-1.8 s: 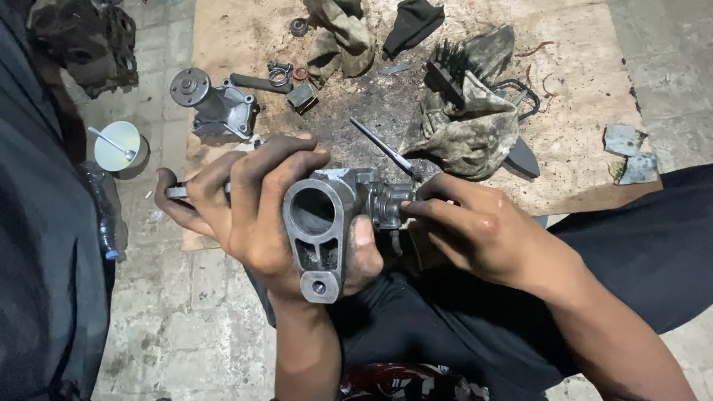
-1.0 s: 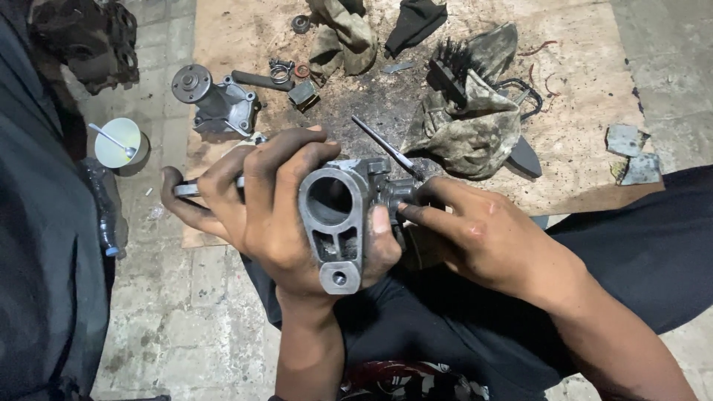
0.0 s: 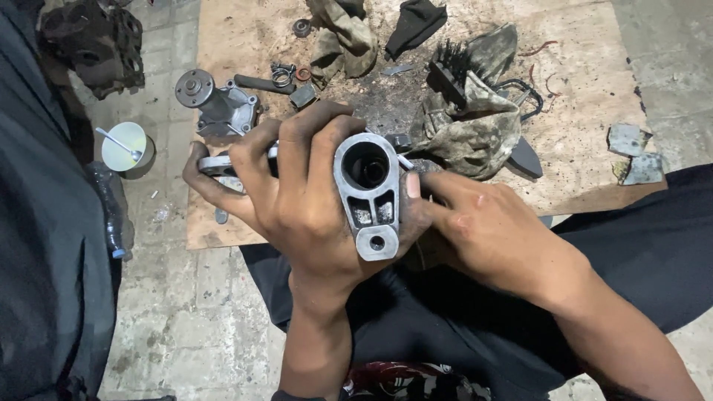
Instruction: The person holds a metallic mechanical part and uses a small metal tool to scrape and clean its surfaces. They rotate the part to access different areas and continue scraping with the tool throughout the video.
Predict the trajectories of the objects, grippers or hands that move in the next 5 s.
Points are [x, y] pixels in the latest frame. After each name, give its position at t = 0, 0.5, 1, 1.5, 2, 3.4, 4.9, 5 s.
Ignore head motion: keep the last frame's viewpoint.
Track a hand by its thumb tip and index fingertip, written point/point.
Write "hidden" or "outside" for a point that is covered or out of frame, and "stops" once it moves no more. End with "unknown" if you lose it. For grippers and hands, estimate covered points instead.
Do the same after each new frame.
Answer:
grey cast metal engine housing: [356, 180] [363, 172] [322, 192] [309, 194] [323, 196] [330, 197] [348, 208] [349, 209]
left hand: [445, 201]/[366, 130] [449, 168]/[372, 120] [385, 203]/[334, 143] [356, 204]/[313, 143] [386, 194]/[334, 150] [393, 197]/[341, 151] [423, 223]/[368, 158] [424, 220]/[370, 159]
right hand: [434, 233]/[412, 211] [438, 226]/[418, 197] [441, 210]/[426, 174] [434, 232]/[413, 207] [429, 231]/[408, 205] [434, 232]/[418, 207] [432, 223]/[409, 198] [434, 222]/[413, 198]

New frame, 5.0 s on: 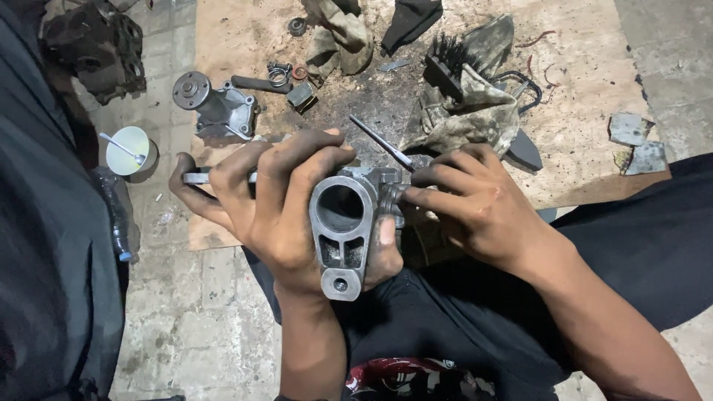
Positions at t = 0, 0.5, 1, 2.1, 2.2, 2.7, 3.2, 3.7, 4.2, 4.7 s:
grey cast metal engine housing: [338, 209] [337, 217] [330, 223] [332, 227] [334, 228] [334, 226] [342, 227] [340, 222] [338, 219] [333, 215]
left hand: [412, 219]/[359, 157] [409, 242]/[364, 164] [392, 264]/[357, 174] [393, 275]/[363, 175] [401, 274]/[365, 178] [399, 270]/[366, 178] [399, 260]/[370, 176] [403, 259]/[367, 176] [399, 256]/[364, 172] [402, 234]/[353, 167]
right hand: [432, 218]/[409, 195] [445, 220]/[406, 194] [446, 240]/[402, 214] [437, 219]/[402, 206] [433, 231]/[404, 216] [439, 235]/[402, 218] [429, 236]/[400, 219] [430, 224]/[400, 208] [435, 222]/[401, 209] [434, 231]/[403, 212]

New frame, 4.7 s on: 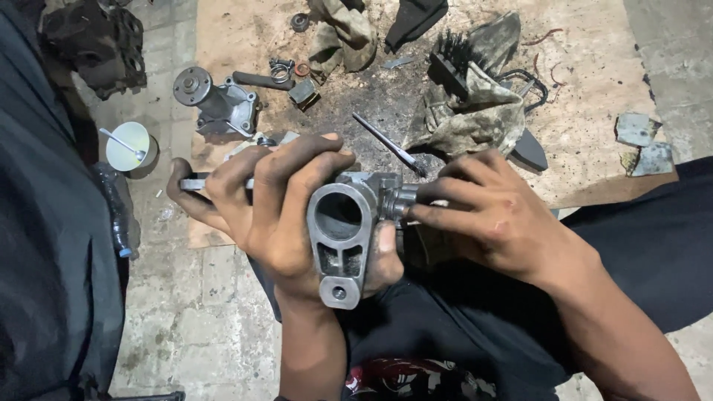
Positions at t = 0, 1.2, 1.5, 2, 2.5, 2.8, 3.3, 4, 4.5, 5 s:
grey cast metal engine housing: [338, 215] [337, 193] [340, 193] [344, 195] [345, 195] [342, 193] [344, 193] [335, 191] [334, 193] [342, 196]
left hand: [408, 236]/[357, 166] [408, 185]/[346, 143] [418, 191]/[348, 142] [424, 192]/[352, 146] [423, 187]/[352, 146] [417, 187]/[348, 146] [416, 182]/[351, 145] [411, 187]/[344, 143] [411, 188]/[343, 146] [417, 195]/[351, 148]
right hand: [437, 231]/[406, 211] [434, 216]/[411, 195] [437, 215]/[410, 191] [438, 218]/[412, 189] [433, 218]/[409, 187] [437, 223]/[412, 197] [441, 220]/[418, 198] [444, 219]/[414, 195] [444, 218]/[419, 191] [439, 220]/[413, 199]

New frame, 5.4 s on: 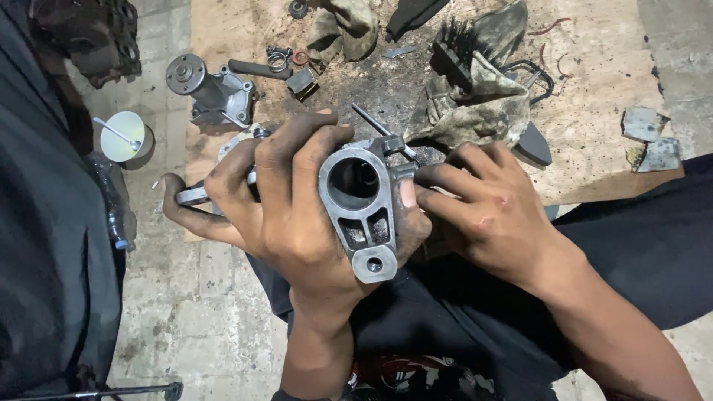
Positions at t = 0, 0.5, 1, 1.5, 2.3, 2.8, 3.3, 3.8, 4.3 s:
left hand: [427, 185]/[354, 141] [421, 181]/[353, 138] [431, 183]/[357, 134] [430, 197]/[355, 135] [423, 185]/[354, 139] [422, 182]/[353, 138] [422, 183]/[350, 138] [422, 184]/[350, 140] [423, 208]/[348, 144]

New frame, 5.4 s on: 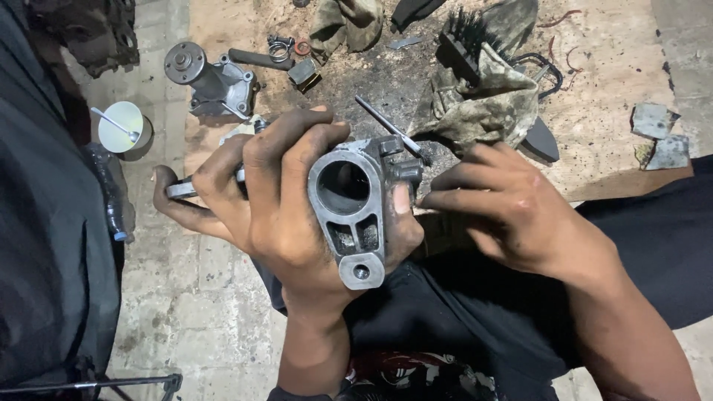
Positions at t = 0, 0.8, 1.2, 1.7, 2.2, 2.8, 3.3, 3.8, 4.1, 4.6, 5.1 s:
grey cast metal engine housing: [339, 193] [339, 193] [343, 193] [344, 194] [345, 195] [347, 196] [363, 222] [342, 245] [332, 246] [341, 245] [344, 248]
left hand: [427, 196]/[352, 136] [414, 180]/[353, 143] [428, 196]/[355, 141] [421, 183]/[357, 142] [423, 187]/[361, 143] [419, 184]/[361, 145] [441, 247]/[378, 158] [376, 301]/[334, 232] [364, 302]/[325, 232] [394, 281]/[359, 224] [407, 288]/[365, 233]
right hand: [466, 235]/[432, 204] [472, 228]/[427, 201] [460, 218]/[428, 192] [462, 219]/[427, 191] [466, 224]/[428, 195] [467, 229]/[430, 199] [450, 195]/[443, 175] [434, 205]/[433, 183] [431, 216]/[442, 218] [427, 201]/[440, 201] [424, 208]/[441, 214]

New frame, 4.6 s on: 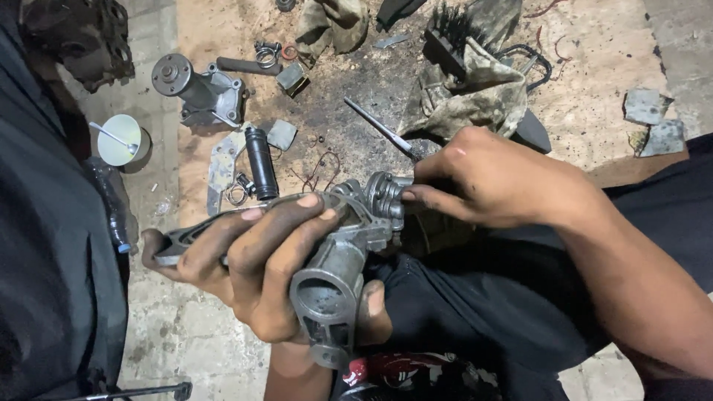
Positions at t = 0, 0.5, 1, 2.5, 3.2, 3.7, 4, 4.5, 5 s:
grey cast metal engine housing: [323, 242] [327, 244] [329, 245] [335, 242] [338, 243] [336, 244] [340, 245] [335, 242] [342, 242]
left hand: [374, 276]/[344, 220] [389, 283]/[349, 229] [396, 292]/[354, 231] [405, 283]/[365, 233] [402, 283]/[362, 230] [407, 278]/[358, 228] [405, 283]/[365, 233] [400, 276]/[357, 227] [410, 282]/[372, 232]
right hand: [417, 196]/[430, 197] [414, 203]/[432, 210] [410, 211]/[423, 213] [419, 202]/[427, 196] [417, 212]/[425, 208] [416, 215]/[432, 217] [415, 217]/[429, 219] [417, 217]/[429, 214] [417, 216]/[435, 217]

